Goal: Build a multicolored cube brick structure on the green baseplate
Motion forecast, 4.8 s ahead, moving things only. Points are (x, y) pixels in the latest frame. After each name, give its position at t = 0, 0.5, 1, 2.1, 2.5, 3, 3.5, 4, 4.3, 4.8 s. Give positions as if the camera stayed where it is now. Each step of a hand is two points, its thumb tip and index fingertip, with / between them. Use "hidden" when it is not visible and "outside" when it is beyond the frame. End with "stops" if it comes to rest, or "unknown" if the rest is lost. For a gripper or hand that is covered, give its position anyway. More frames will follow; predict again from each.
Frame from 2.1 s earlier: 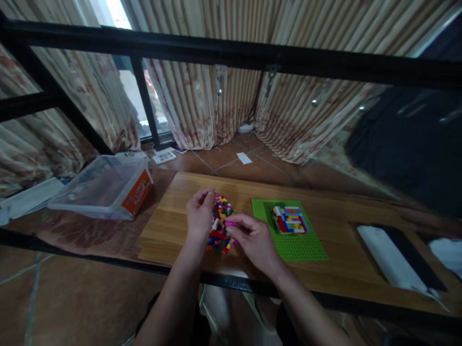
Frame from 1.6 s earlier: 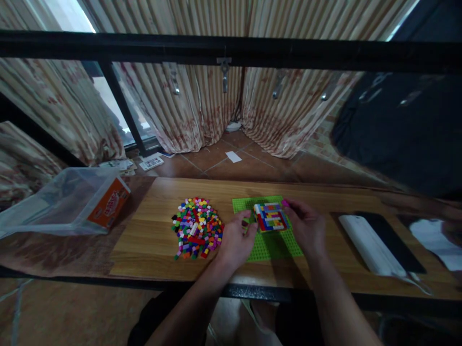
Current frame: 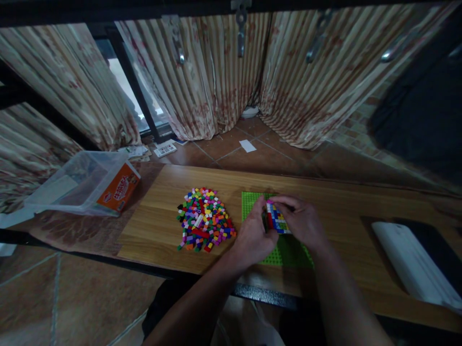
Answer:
long red brick: hidden hidden hidden hidden hidden (226, 203) (276, 204) (279, 206) stops
left hand: (273, 232)/(267, 196) (276, 231)/(267, 196) (277, 231)/(267, 198) (197, 199)/(197, 202) (199, 205)/(200, 205) (229, 198)/(225, 204) (261, 207)/(261, 207) (267, 209)/(264, 198) (271, 211)/(267, 200) (272, 214)/(268, 201)
right hand: (277, 202)/(269, 202) (276, 202)/(268, 202) (276, 204)/(267, 203) (279, 205)/(275, 203) (279, 205)/(274, 204) (268, 207)/(268, 193) (270, 215)/(273, 193) (274, 216)/(274, 199) (274, 217)/(272, 201) (274, 216)/(272, 203)

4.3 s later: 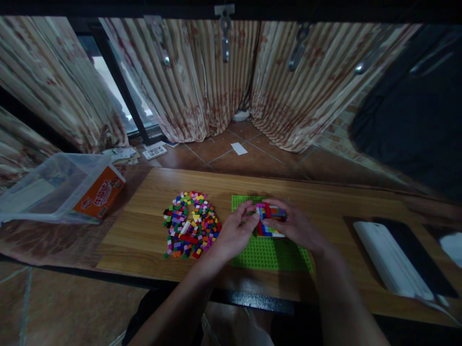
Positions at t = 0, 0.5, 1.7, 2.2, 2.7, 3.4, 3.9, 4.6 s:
long red brick: (188, 239) (188, 239) (188, 239) (188, 239) hidden hidden (238, 219) (275, 211)
left hand: (259, 215)/(256, 203) (261, 218)/(257, 205) (242, 209)/(241, 199) (185, 228)/(185, 227) (183, 241)/(188, 237) (198, 222)/(200, 224) (241, 216)/(238, 228) (246, 210)/(245, 218)
right hand: (263, 221)/(261, 204) (263, 220)/(262, 207) (274, 207)/(273, 199) (282, 203)/(281, 200) (280, 203)/(279, 202) (286, 197)/(284, 197) (249, 222)/(243, 215) (282, 207)/(277, 207)

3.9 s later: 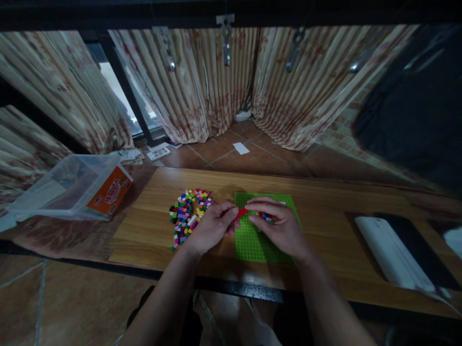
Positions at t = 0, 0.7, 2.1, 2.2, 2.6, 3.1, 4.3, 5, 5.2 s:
long red brick: (240, 213) (276, 207) stops
left hand: (243, 210)/(240, 222) (248, 205)/(247, 213) (264, 224)/(266, 208) (263, 224)/(265, 208) (262, 224)/(264, 208) (269, 226)/(271, 207) (273, 229)/(271, 206) (275, 230)/(271, 208) (277, 231)/(270, 206)
right hand: (251, 216)/(244, 210) (283, 202)/(278, 203) (282, 207)/(278, 207) (283, 207)/(278, 206) (284, 209)/(279, 209) (282, 210)/(279, 209) (285, 207)/(281, 203) (281, 203)/(279, 201) (283, 203)/(282, 202)

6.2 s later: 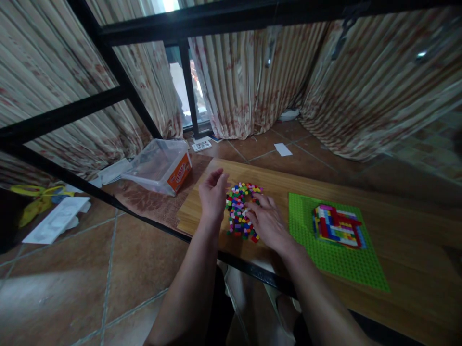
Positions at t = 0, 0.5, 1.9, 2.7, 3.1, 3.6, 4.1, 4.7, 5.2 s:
long white brick: (248, 207) (249, 206) (347, 209) (345, 208) (340, 207) (329, 198) (323, 199) (368, 227) (360, 226)
left hand: (228, 174)/(226, 171) (231, 176)/(227, 174) (281, 186)/(275, 183) (279, 188)/(274, 185) (277, 189)/(273, 185) (275, 188)/(273, 184) (273, 187)/(271, 184) (278, 192)/(278, 187) (281, 192)/(280, 189)
right hand: (249, 212)/(245, 206) (252, 209)/(248, 209) (360, 210)/(351, 208) (357, 208)/(347, 206) (345, 209)/(341, 208) (354, 208)/(346, 206) (322, 200)/(321, 200) (366, 226)/(364, 225) (367, 228)/(355, 224)

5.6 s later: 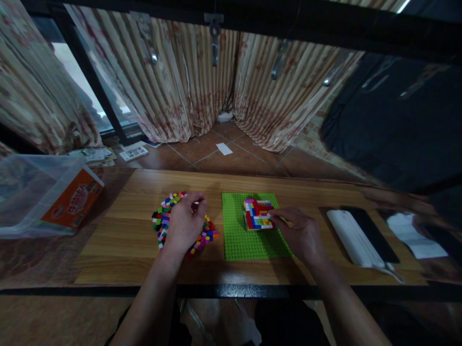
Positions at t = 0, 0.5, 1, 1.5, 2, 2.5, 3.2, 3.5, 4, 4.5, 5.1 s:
small orange brick: hidden hidden hidden hidden hidden (217, 238) (220, 216) (221, 207) (265, 195) (258, 200) (256, 200)
left hand: (205, 201)/(207, 196) (205, 201)/(207, 197) (204, 201)/(207, 198) (207, 203)/(210, 199) (207, 204)/(210, 199) (152, 188)/(157, 187) (126, 196)/(128, 196) (142, 196)/(142, 195) (187, 199)/(188, 200) (194, 201)/(195, 199) (194, 202)/(196, 199)
right hand: (273, 216)/(267, 214) (266, 213)/(257, 206) (264, 207)/(263, 201) (261, 207)/(261, 204) (279, 201)/(272, 199) (263, 208)/(263, 202) (203, 223)/(200, 224) (221, 209)/(218, 209) (266, 196)/(262, 194) (263, 200)/(256, 200) (260, 201)/(254, 201)

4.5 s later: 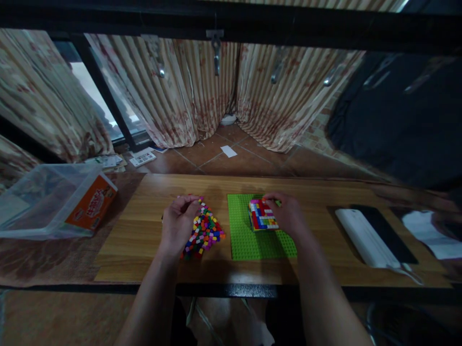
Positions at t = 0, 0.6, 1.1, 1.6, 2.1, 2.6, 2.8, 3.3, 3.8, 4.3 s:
left hand: (201, 203)/(201, 201) (201, 203)/(203, 201) (204, 203)/(206, 201) (183, 200)/(185, 198) (156, 232)/(165, 222) (168, 232)/(178, 224) (173, 228)/(184, 216) (161, 223)/(168, 215) (167, 235)/(175, 232) (176, 244)/(179, 240)
right hand: (268, 200)/(262, 201) (266, 201)/(260, 202) (265, 202)/(258, 203) (278, 185)/(274, 184) (224, 232)/(225, 222) (219, 238)/(216, 230) (215, 229)/(213, 220) (183, 300)/(176, 305) (205, 236)/(202, 235) (210, 231)/(206, 232)

